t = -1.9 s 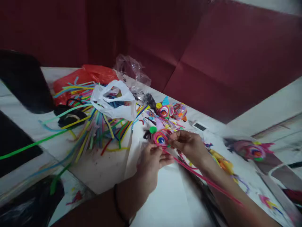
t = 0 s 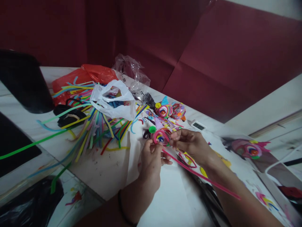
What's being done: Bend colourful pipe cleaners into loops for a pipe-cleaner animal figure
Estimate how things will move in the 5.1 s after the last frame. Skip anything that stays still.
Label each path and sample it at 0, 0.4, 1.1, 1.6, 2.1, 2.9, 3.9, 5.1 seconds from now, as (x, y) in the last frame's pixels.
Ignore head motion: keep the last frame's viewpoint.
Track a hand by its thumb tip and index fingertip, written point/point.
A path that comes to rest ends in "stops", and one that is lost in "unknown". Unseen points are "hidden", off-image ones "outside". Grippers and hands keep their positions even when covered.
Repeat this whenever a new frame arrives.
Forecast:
pink pipe cleaner: (182, 165) (168, 172) (155, 173) (154, 172) (144, 170) (151, 181) (166, 181) (146, 170)
multicoloured pipe-cleaner fish with blue eye and green button: (160, 137) (160, 137) (160, 136) (168, 130) (183, 144) (161, 150) (164, 151) (166, 159)
left hand: (163, 142)/(160, 141) (166, 145)/(166, 149) (160, 147)/(161, 151) (158, 144)/(158, 149) (150, 139)/(149, 143) (158, 156)/(158, 161) (158, 154)/(166, 164) (162, 148)/(156, 163)
right hand: (170, 144)/(172, 138) (175, 152)/(175, 147) (161, 147)/(161, 123) (170, 141)/(172, 116) (190, 162)/(181, 124) (165, 167)/(163, 140) (172, 170)/(169, 142) (177, 161)/(169, 149)

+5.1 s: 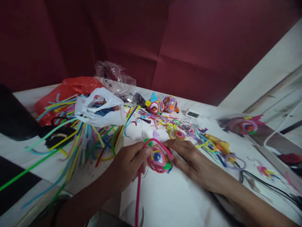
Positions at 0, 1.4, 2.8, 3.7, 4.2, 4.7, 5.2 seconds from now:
pink pipe cleaner: (140, 175) (134, 179) (135, 179) (136, 179) (132, 175) (135, 171) (136, 172)
left hand: (152, 149)/(149, 165) (151, 149)/(156, 148) (150, 149)/(156, 147) (147, 148)/(154, 144) (150, 144)/(155, 145) (149, 145)/(159, 144) (152, 147)/(159, 144)
right hand: (170, 158)/(161, 147) (170, 163)/(162, 152) (165, 162)/(160, 151) stops

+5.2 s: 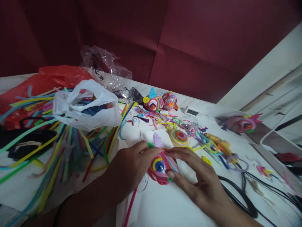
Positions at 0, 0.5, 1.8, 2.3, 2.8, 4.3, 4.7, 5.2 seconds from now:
pink pipe cleaner: (135, 190) (142, 186) (143, 181) (140, 190) (147, 188) (177, 194) (175, 187) (182, 185)
left hand: (154, 157)/(162, 152) (153, 160)/(161, 154) (143, 170)/(153, 161) (142, 173)/(150, 168) (145, 179)/(151, 171) (153, 171)/(153, 175) (153, 169)/(156, 173) (155, 167)/(158, 173)
right hand: (170, 174)/(168, 157) (172, 173)/(167, 155) (173, 175)/(163, 160) (174, 175)/(164, 161) (173, 175)/(164, 161) (174, 175)/(166, 160) (173, 174)/(166, 159) (174, 173)/(168, 158)

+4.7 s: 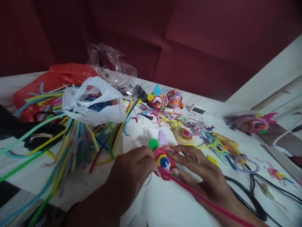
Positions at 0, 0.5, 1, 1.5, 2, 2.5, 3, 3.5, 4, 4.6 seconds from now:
pink pipe cleaner: (178, 182) (185, 180) (187, 181) (183, 182) (184, 181) (187, 181) (189, 180) (191, 180) (195, 179) (199, 177)
left hand: (156, 164)/(159, 168) (158, 162)/(161, 168) (158, 162)/(160, 169) (161, 164)/(162, 169) (161, 165)/(165, 169) (162, 166)/(163, 162) (161, 165)/(172, 153) (160, 164)/(172, 156) (164, 165)/(173, 164) (166, 166)/(173, 161)
right hand: (177, 170)/(170, 154) (177, 169)/(172, 154) (176, 168)/(170, 151) (176, 168)/(170, 151) (176, 169)/(170, 151) (176, 168)/(170, 151) (176, 168)/(171, 150) (175, 170)/(173, 150) (177, 169)/(174, 149) (179, 167)/(175, 149)

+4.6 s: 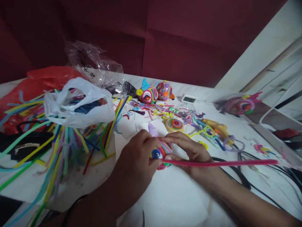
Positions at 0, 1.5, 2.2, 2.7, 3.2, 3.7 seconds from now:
pink pipe cleaner: (184, 163) (189, 169) (189, 172) (212, 167) (240, 176) (246, 175)
multicoloured pipe-cleaner fish with blue eye and green button: (160, 153) (162, 153) (162, 154) (177, 156) stops
left hand: (156, 158)/(161, 152) (155, 154)/(160, 151) (154, 155)/(160, 152) (164, 152)/(174, 148) (200, 160)/(207, 167) (198, 156)/(201, 167)
right hand: (166, 157)/(161, 140) (172, 163)/(170, 163) (171, 162)/(171, 165) (190, 159)/(192, 162) (212, 164)/(211, 167) (215, 165)/(212, 165)

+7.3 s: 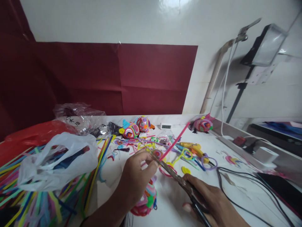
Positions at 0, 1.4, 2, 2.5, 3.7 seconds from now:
pink pipe cleaner: (161, 158) (140, 138) (166, 151) (162, 155) (150, 147)
large black-handled scissors: (186, 187) hidden (212, 200) stops
left hand: (154, 162)/(153, 170) (153, 155)/(156, 158) (173, 186)/(176, 191) (156, 161)/(157, 159) (148, 154)/(148, 158)

